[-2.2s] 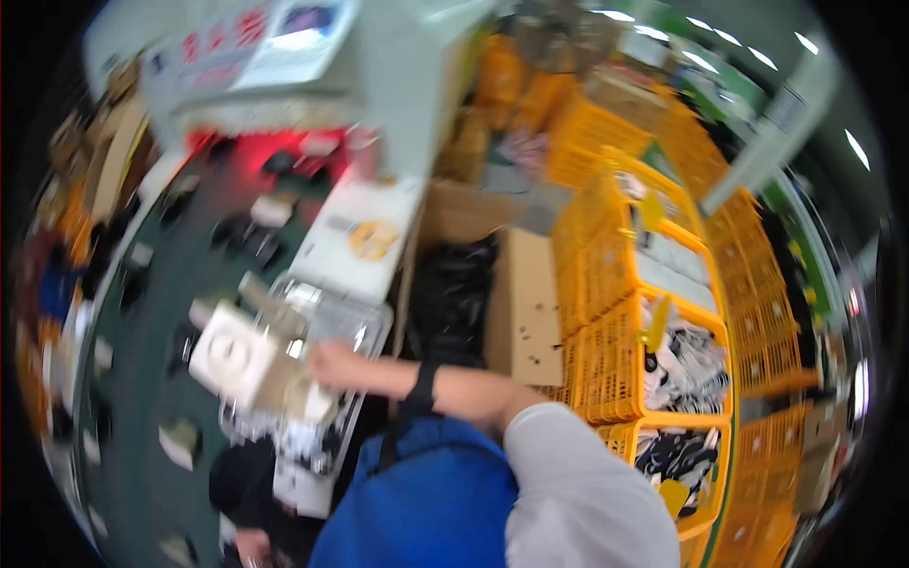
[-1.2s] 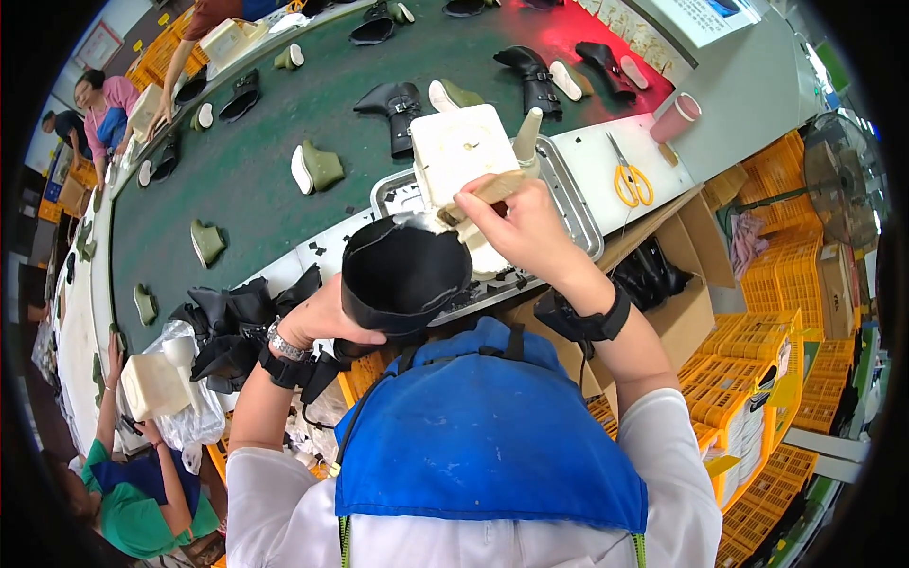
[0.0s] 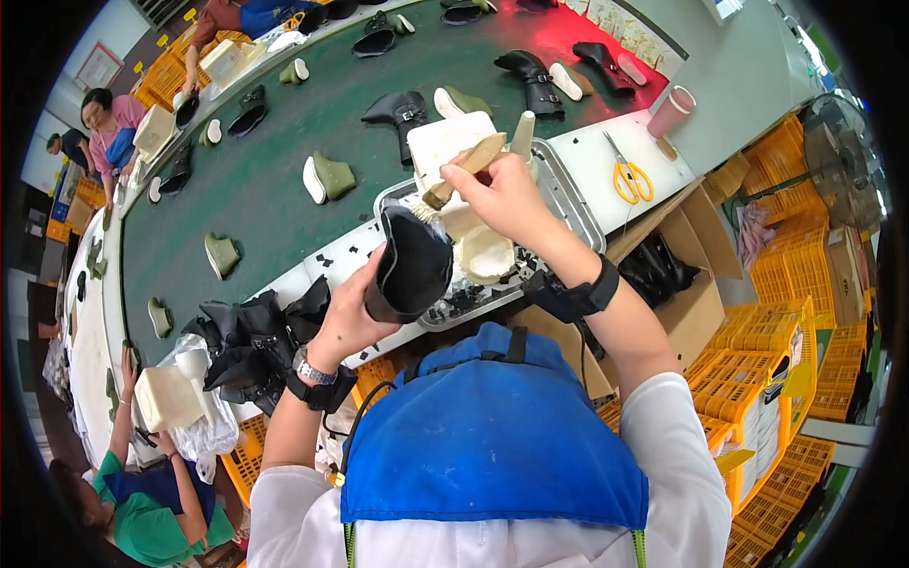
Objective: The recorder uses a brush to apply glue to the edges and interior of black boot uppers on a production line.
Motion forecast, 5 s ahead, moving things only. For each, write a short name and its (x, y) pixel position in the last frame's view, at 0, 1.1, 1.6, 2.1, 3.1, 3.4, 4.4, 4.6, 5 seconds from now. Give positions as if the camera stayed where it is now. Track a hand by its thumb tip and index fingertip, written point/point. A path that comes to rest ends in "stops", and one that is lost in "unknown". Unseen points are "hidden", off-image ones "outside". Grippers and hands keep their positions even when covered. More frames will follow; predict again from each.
wooden glue brush: (463, 170) (464, 197) (514, 190) (501, 244) (425, 235) (441, 239) (487, 177) (542, 170) (425, 266)
black buckled boot upper: (409, 267) (388, 256) (334, 235) (329, 269) (405, 312) (403, 312) (387, 295) (357, 235) (335, 238)
left hand: (403, 318)/(391, 246) (388, 291)/(378, 231) (344, 283)/(323, 238) (284, 261)/(321, 249) (357, 284)/(402, 269) (348, 290)/(398, 270) (350, 310)/(379, 265) (358, 293)/(330, 244) (337, 275)/(311, 270)
right hand: (443, 177)/(446, 180) (448, 202)/(451, 202) (503, 187)/(500, 191) (490, 251)/(502, 255) (409, 251)/(423, 249) (424, 257)/(444, 255) (469, 177)/(463, 182) (524, 160)/(512, 169) (412, 265)/(409, 267)

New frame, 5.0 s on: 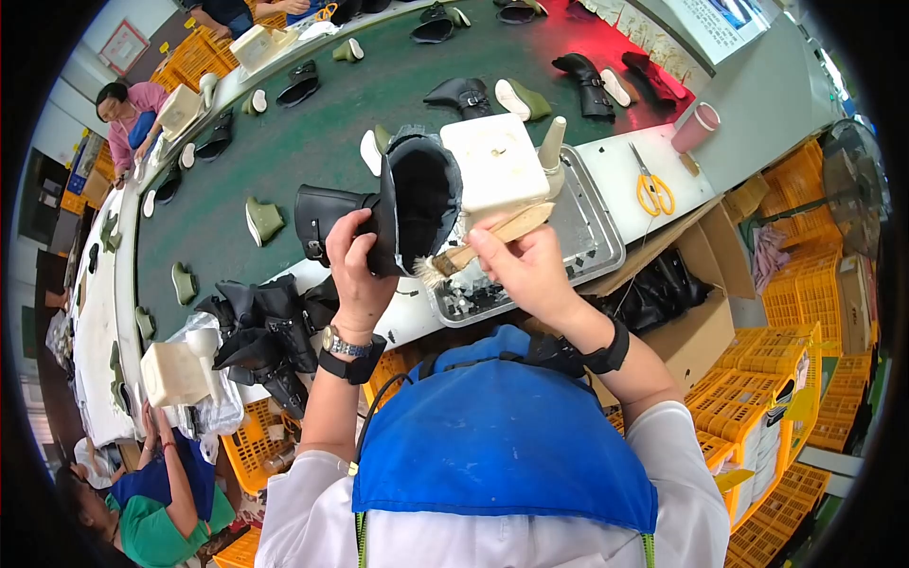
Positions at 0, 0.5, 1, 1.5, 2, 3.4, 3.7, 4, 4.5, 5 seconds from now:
wooden glue brush: (490, 237) (501, 202) (530, 192) (570, 235) (576, 221) (425, 229) (408, 242) (396, 261) (425, 213) (447, 211)
black buckled boot upper: (391, 210) (389, 218) (381, 203) (314, 167) (331, 172) (344, 170) stops
black buckled boot upper: (321, 302) (321, 302) (321, 302) (321, 302) (321, 302) (362, 247) (374, 274) (376, 290) (409, 276) (398, 263)
left hand: (387, 248)/(369, 234) (394, 261)/(352, 238) (377, 243)/(335, 213) (320, 176)/(296, 156) (333, 201)/(315, 172) (330, 276)/(314, 253) (388, 332)/(309, 284) (375, 316)/(335, 284) (400, 332)/(374, 265) (393, 307)/(364, 274)
right hand: (479, 234)/(473, 238) (487, 201)/(485, 200) (511, 188)/(507, 189) (556, 229)/(553, 228) (567, 215)/(563, 215) (406, 242)/(403, 233) (393, 259)/(396, 257) (381, 286)/(387, 289) (399, 236)/(412, 234) (428, 224)/(439, 236)

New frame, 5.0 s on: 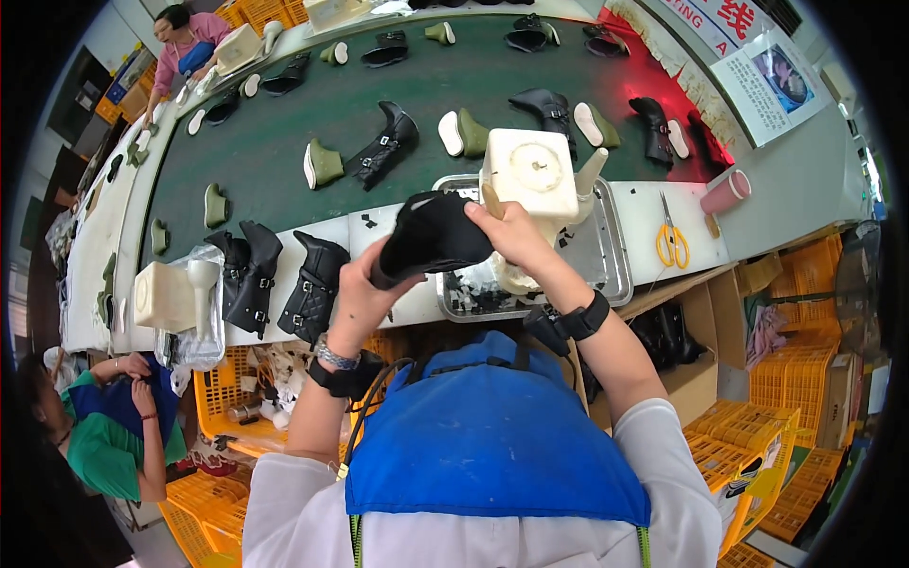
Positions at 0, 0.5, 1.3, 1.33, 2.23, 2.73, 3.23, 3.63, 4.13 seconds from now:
wooden glue brush: (491, 202) (567, 247) (573, 216) (569, 215) (527, 211) (528, 180) (521, 209) (513, 221) (523, 209)
black buckled boot upper: (430, 239) (394, 244) (452, 290) (452, 290) (437, 248) (439, 251) (425, 238) stops
left hand: (418, 277)/(399, 237) (388, 273)/(374, 241) (423, 311)/(437, 261) (426, 314)/(440, 263) (429, 278)/(413, 243) (428, 288)/(410, 244) (416, 275)/(394, 235) (407, 263)/(391, 227) (410, 269)/(390, 232)
right hand: (471, 208)/(476, 224) (550, 243)/(548, 251) (554, 226)/(548, 229) (547, 221)/(540, 222) (508, 213)/(511, 216) (507, 181)/(505, 181) (501, 208)/(506, 210) (498, 217)/(492, 218) (502, 207)/(504, 207)

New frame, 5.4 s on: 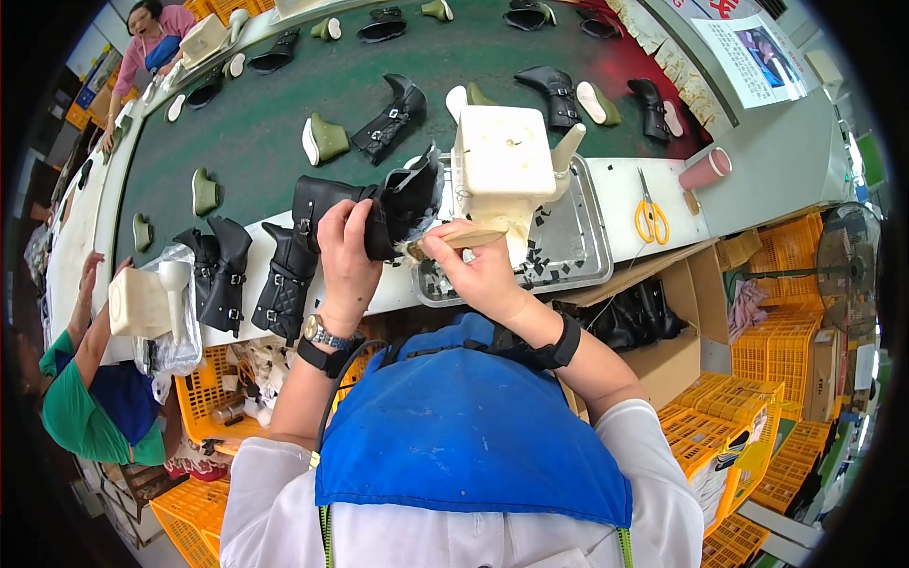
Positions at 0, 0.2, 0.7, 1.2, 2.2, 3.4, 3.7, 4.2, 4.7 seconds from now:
wooden glue brush: (457, 240) (460, 223) (467, 233) (503, 230) (498, 214) (477, 214) (455, 198) (441, 175) (512, 150)
black buckled boot upper: (372, 210) (370, 213) (352, 187) (343, 219) (431, 270) (426, 260) (422, 249) (418, 251) (388, 230)
left hand: (372, 238)/(364, 201) (370, 237)/(368, 198) (340, 220)/(319, 176) (294, 205)/(323, 193) (413, 207)/(435, 234) (381, 265)/(391, 215) (393, 266)/(386, 211) (383, 261)/(377, 217) (358, 247)/(352, 202)
right hand: (428, 243)/(429, 240) (436, 228)/(433, 229) (461, 233)/(463, 238) (490, 235)/(490, 237) (479, 219)/(474, 206) (462, 221)/(459, 211) (444, 208)/(451, 202) (423, 187)/(424, 183) (490, 150)/(481, 150)

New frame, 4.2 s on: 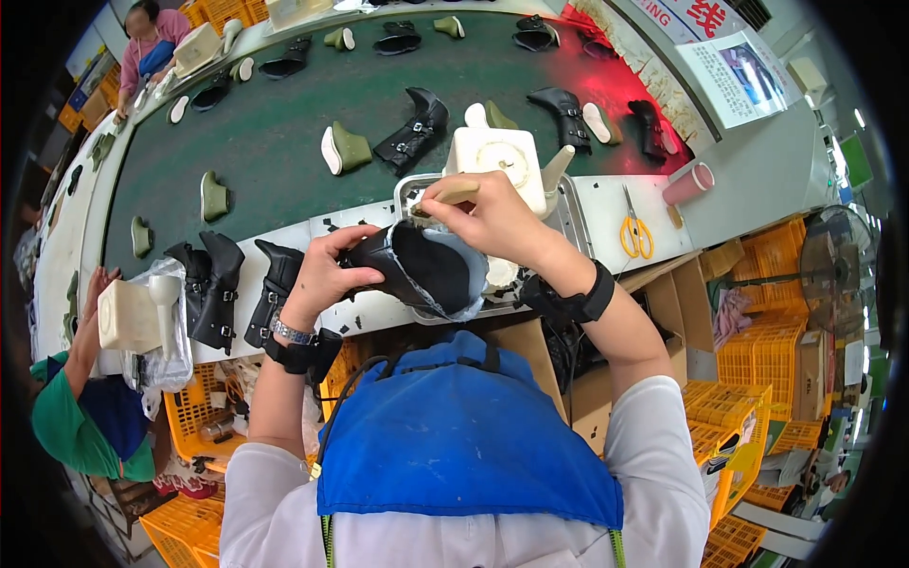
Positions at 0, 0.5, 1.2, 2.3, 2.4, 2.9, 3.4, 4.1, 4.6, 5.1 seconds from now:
wooden glue brush: (446, 196) (514, 173) (534, 224) (549, 225) (548, 225) (507, 258) (534, 231) (469, 259) (467, 226) (481, 209)
black buckled boot upper: (418, 270) (390, 249) (261, 119) (296, 160) stops
black buckled boot upper: (274, 288) (274, 288) (274, 288) (277, 283) (280, 277) (364, 247) (399, 285) (404, 297) (409, 291) (413, 281)
left hand: (385, 280)/(379, 236) (359, 265)/(352, 221) (267, 147)/(254, 123) (311, 294)/(266, 260) (304, 289)/(260, 259) (346, 284)/(337, 235) (359, 323)/(388, 278) (369, 324)/(403, 292) (388, 341)/(397, 266) (398, 344)/(390, 254)
right hand: (428, 208)/(428, 203) (494, 173)/(484, 173) (526, 220)/(518, 218) (535, 219)/(527, 214) (534, 221)/(528, 218) (496, 258)/(504, 264) (521, 229)/(517, 237) (453, 261)/(459, 258) (452, 231)/(460, 233) (459, 211)/(465, 216)

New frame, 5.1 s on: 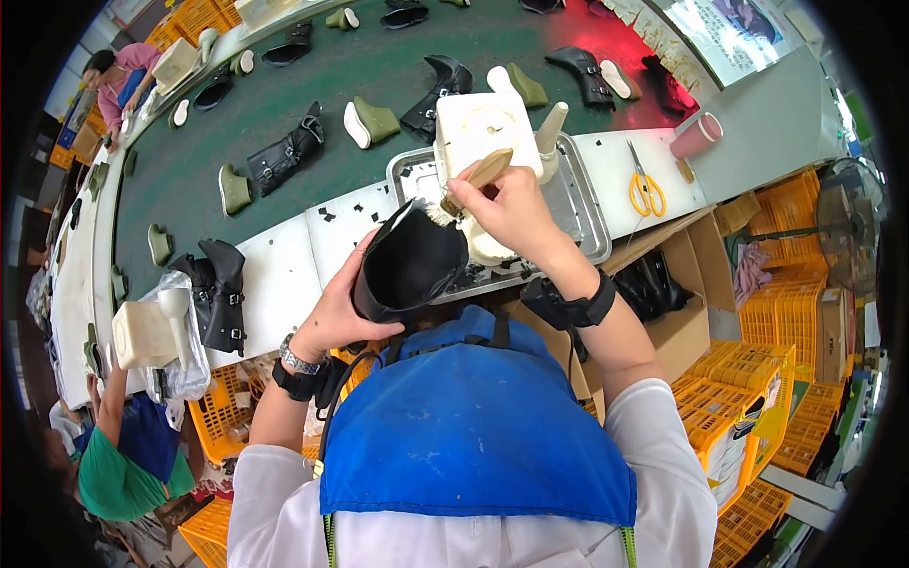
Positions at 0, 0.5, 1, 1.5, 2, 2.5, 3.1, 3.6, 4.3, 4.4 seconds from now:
wooden glue brush: (476, 180) (475, 176) (479, 177) (463, 224) (466, 218) (510, 180) (478, 239) (488, 222) (511, 140) (457, 150)
black buckled boot upper: (406, 267) (392, 244) (383, 236) (353, 220) (345, 226) (324, 215) (244, 271) (233, 275) (313, 275) (340, 291)
left hand: (403, 330)/(387, 238) (401, 287)/(370, 219) (400, 280)/(369, 213) (384, 254)/(350, 203) (381, 258)/(355, 208) (355, 246)/(313, 194) (283, 241)/(292, 214) (267, 243)/(280, 221) (325, 282)/(346, 240) (332, 299)/(360, 252)
right hand: (452, 185)/(461, 189) (454, 178)/(463, 185) (457, 177)/(460, 182) (436, 230)/(438, 229) (440, 222)/(442, 222) (485, 182)/(482, 185) (470, 243)/(471, 246) (482, 220)/(481, 225) (516, 143)/(507, 156) (440, 148)/(433, 155)

